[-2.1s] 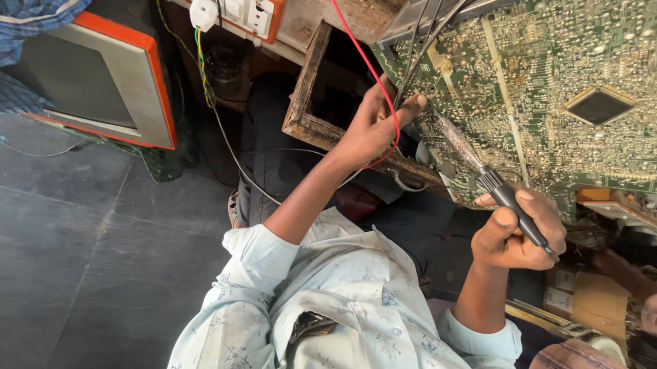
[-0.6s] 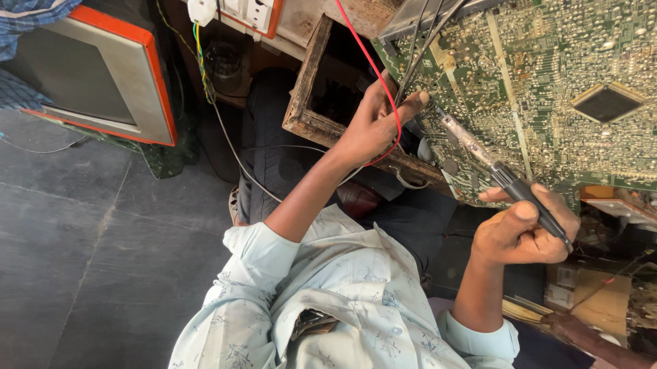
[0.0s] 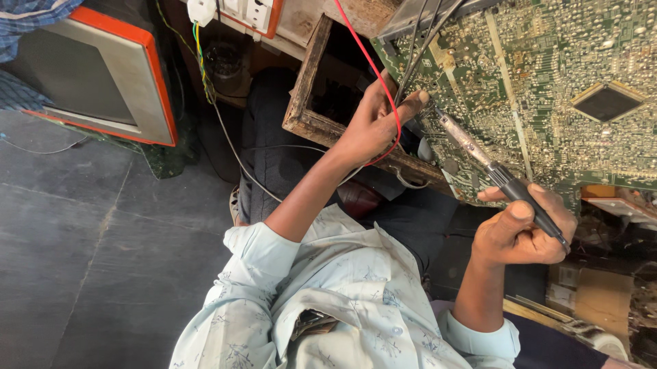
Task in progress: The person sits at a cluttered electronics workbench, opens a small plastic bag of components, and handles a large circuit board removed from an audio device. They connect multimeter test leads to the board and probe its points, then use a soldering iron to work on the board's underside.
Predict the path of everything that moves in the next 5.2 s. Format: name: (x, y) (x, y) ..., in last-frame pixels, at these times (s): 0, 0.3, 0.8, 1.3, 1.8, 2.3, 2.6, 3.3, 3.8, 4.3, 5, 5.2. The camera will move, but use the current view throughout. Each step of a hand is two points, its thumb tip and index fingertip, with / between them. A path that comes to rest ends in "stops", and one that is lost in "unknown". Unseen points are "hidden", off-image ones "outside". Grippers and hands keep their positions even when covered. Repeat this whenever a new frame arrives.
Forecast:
black-handled soldering iron: (495, 171) (494, 171) (497, 175) (494, 170) (497, 169) (494, 170) (492, 170) (497, 178) (494, 177) (473, 184) (453, 187) (454, 184)
large green circuit board: (543, 90) (543, 90) (542, 91) (542, 90) (542, 90) (543, 89) (541, 90) (541, 92) (540, 92) (537, 99) (532, 103) (532, 103)
right hand: (525, 209)/(541, 190) (522, 210)/(539, 191) (524, 214)/(542, 196) (516, 211)/(536, 191) (517, 204)/(540, 186) (513, 204)/(536, 187) (510, 205)/(533, 185) (517, 212)/(535, 196) (509, 211)/(531, 193) (475, 220)/(496, 206) (454, 217)/(458, 213) (455, 214)/(455, 213)

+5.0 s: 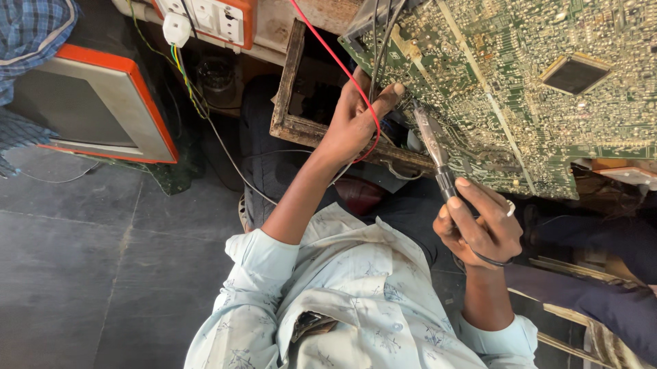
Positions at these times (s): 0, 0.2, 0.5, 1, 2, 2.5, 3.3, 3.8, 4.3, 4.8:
right hand: (448, 203)/(451, 198) (449, 200)/(448, 199) (455, 201)/(454, 199) (446, 200)/(442, 198) (451, 198)/(439, 200) (452, 199)/(440, 199) (458, 203)/(465, 194) (453, 197)/(450, 196) stops

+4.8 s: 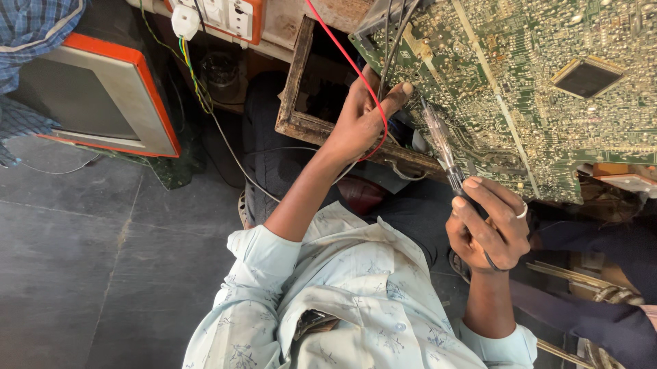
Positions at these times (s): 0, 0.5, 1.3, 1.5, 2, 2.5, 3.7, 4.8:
black-handled soldering iron: (453, 172) (462, 176) (551, 166) (567, 162) (574, 151) (581, 124) stops
large green circuit board: (529, 79) (529, 78) (531, 66) (531, 67) (536, 64) (535, 58) (542, 57) (549, 61)
left hand: (407, 90)/(406, 60) (408, 91)/(405, 61) (413, 85)/(412, 51) (414, 85)/(413, 53) (416, 81)/(416, 56) (392, 61)/(398, 48) (380, 37)/(413, 28) (384, 42)/(421, 41)
right hand: (460, 197)/(454, 199) (469, 206)/(473, 202) (610, 203)/(607, 186) (619, 212)/(622, 185) (614, 213)/(633, 173) (621, 180)/(639, 142) (630, 176)/(640, 147) (633, 174)/(633, 150)

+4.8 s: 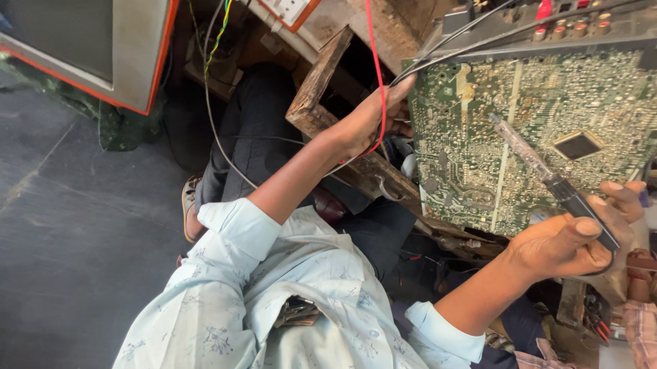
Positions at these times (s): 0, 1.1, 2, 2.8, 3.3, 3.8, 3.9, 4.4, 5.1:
black-handled soldering iron: (553, 181) (574, 188) (579, 194) (586, 190) (583, 189) (576, 191) (580, 192) (586, 192) (585, 191)
left hand: (410, 79)/(430, 90) (423, 107)/(437, 99) (423, 111)/(428, 90) (426, 102)/(420, 107) (427, 102)/(421, 106) (424, 104)/(421, 105) (425, 104)/(422, 105) (425, 104)/(418, 109) (425, 103)/(418, 109)
right hand: (583, 224)/(578, 210) (606, 231)/(586, 220) (617, 238)/(613, 219) (612, 244)/(619, 225) (599, 242)/(614, 226) (578, 241)/(598, 227) (587, 245)/(603, 231) (593, 242)/(613, 230) (603, 243)/(618, 223)

